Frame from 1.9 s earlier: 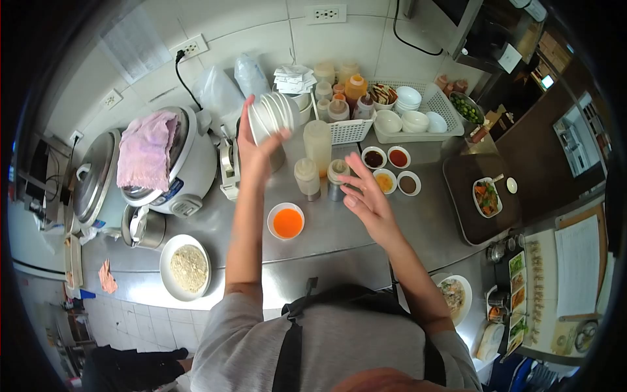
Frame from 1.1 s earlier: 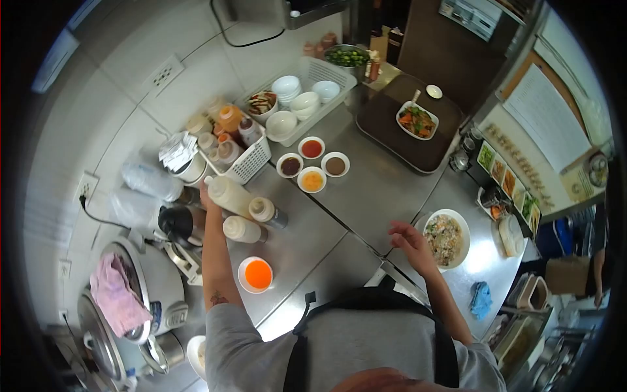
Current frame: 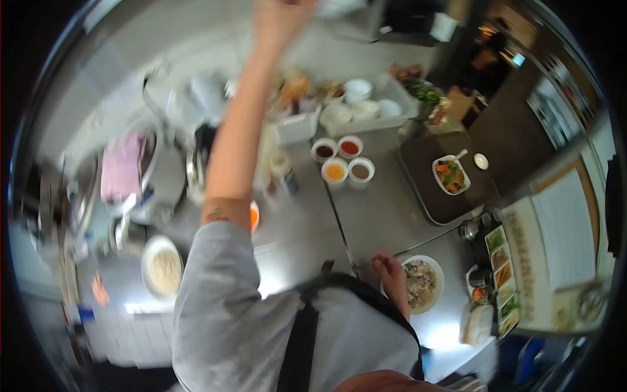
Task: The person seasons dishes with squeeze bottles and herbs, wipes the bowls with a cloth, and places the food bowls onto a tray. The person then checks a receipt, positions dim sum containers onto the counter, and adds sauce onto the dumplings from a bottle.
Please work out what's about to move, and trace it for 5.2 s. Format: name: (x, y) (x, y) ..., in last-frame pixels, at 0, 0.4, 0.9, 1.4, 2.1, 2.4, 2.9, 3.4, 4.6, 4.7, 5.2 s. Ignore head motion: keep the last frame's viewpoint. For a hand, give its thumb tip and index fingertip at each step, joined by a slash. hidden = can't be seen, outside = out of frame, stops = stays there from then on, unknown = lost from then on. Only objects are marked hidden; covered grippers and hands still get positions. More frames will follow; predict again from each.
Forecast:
printed paper order receipt: (345, 105) (359, 230) (313, 224) (314, 227) (313, 238) stops
square white dish of vegetables: (451, 175) (451, 175) (451, 175) (451, 175) (451, 175) (451, 175) (451, 175) (466, 151) stops
white soup bowl with underplate: (419, 283) (419, 283) (419, 283) (419, 283) (419, 283) (419, 283) (415, 284) (418, 278) (433, 218) (436, 195) (429, 157)
left hand: (316, 2)/outside (349, 243)/(349, 221) (304, 245)/(304, 225) (303, 250)/(303, 227) (297, 253)/(299, 229) (353, 220)/(360, 211) (436, 164)/(433, 167) (454, 142)/(451, 150) (415, 189)/(414, 195) (415, 169)/(415, 174) (410, 137)/(412, 142)
right hand: (378, 262)/(377, 254) (379, 240)/(375, 235) (324, 243)/(322, 238) (316, 244)/(319, 243) (414, 248)/(416, 243) (438, 306)/(437, 303) (428, 302)/(428, 299) (431, 293)/(434, 290) (458, 238)/(449, 237) (462, 211)/(453, 210) (454, 168)/(447, 169)

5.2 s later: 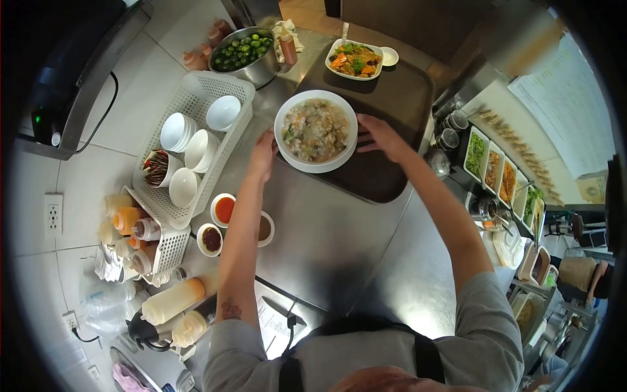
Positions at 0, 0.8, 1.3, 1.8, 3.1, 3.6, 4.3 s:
wide white plate of rice: outside outside outside outside (400, 118) stops
tiny white saucer: (389, 57) (404, 70) stops
left hand: (271, 128)/(280, 126) (272, 390)/(275, 386) outside outside (387, 143)/(380, 134) (394, 193)/(381, 176) (339, 303)/(343, 292)
right hand: (361, 114)/(352, 116) (407, 75)/(409, 76) (370, 201)/(361, 180) (322, 286)/(303, 260) (508, 284)/(499, 274) (432, 271)/(438, 258) (433, 212)/(432, 200)

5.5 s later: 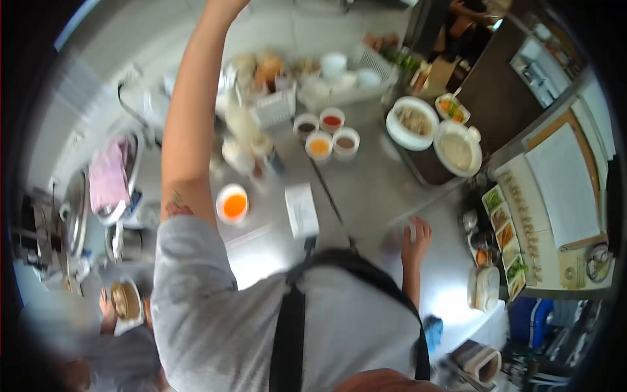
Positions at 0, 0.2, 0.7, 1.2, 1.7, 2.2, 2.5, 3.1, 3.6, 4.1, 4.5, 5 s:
printed paper order receipt: (302, 210) (302, 210) (303, 209) (365, 214) (370, 209) (365, 208) (368, 210) stops
left hand: outside (263, 169)/(273, 156) (304, 231)/(296, 205) (356, 232)/(360, 200) (359, 231)/(359, 204) (355, 232)/(357, 206) (359, 230)/(364, 205) stops
right hand: (408, 225)/(412, 216) (372, 233)/(371, 229) (312, 225)/(310, 219) (367, 219)/(367, 217) (374, 220)/(374, 213) (373, 218)/(372, 212) (376, 218)/(380, 205) (374, 223)/(374, 216) (373, 228)/(375, 227) (375, 227)/(377, 227) (370, 224)/(372, 223) (385, 223)/(387, 216)

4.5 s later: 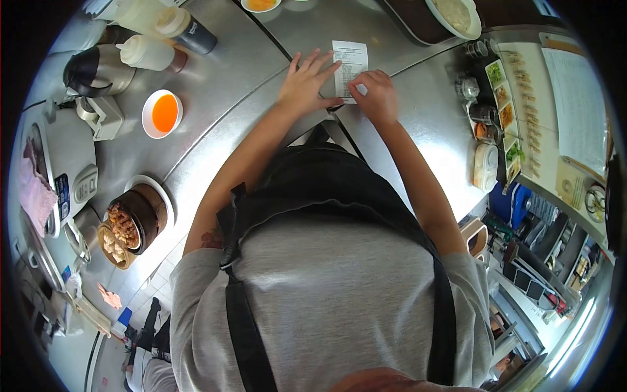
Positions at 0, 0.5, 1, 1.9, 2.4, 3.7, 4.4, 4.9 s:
printed paper order receipt: (350, 71) (352, 72) (333, 48) hidden hidden hidden hidden hidden
bamboo dumpling steamer with underplate: (116, 246) (116, 246) (116, 246) (116, 246) (116, 246) (115, 249) (162, 229) (301, 131)
dark pot of braised meat with underplate: (132, 222) (132, 222) (132, 222) hidden hidden (136, 224) (265, 156) (411, 134)
left hand: (341, 101)/(341, 63) (338, 101)/(341, 64) (345, 28)/(358, 19) unknown
right hand: (353, 87)/(357, 86) (374, 84)/(375, 75) (356, 57)/(352, 50) (355, 69)/(354, 59) (353, 67)/(351, 62) (172, 184)/(169, 167) (304, 136)/(304, 116) (415, 147)/(416, 126)

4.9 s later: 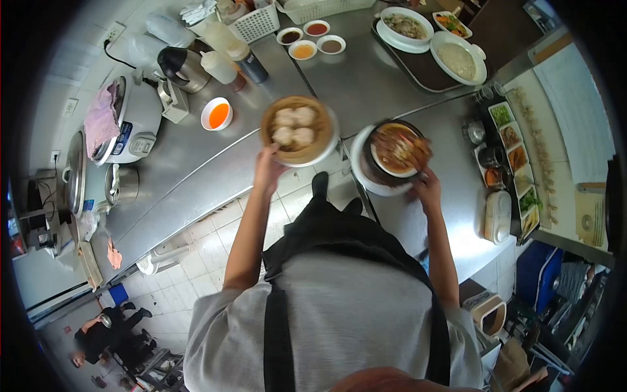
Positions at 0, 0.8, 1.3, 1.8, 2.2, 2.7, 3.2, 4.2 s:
bamboo dumpling steamer with underplate: (297, 129) (388, 112) stops
dark pot of braised meat with underplate: (395, 151) (459, 199) stops
translucent squeeze bottle with white cap: (221, 70) (221, 70) (198, 55) (331, 62) (443, 126) (439, 115) (453, 134) (259, 60)
left hand: (276, 144)/(281, 139) (235, 67)/(200, 67) (205, 54)/(187, 48) (332, 85)/(317, 32) (300, 106)/(299, 91) (301, 93)/(303, 81) (320, 97)/(324, 91) (283, 68)/(260, 63)
right hand: (415, 182)/(418, 164) (515, 232)/(521, 225) (348, 69)/(346, 49) (326, 90)/(348, 35) (441, 132)/(427, 99) (431, 114)/(410, 93) (447, 136)/(435, 106) (545, 168)/(540, 169)

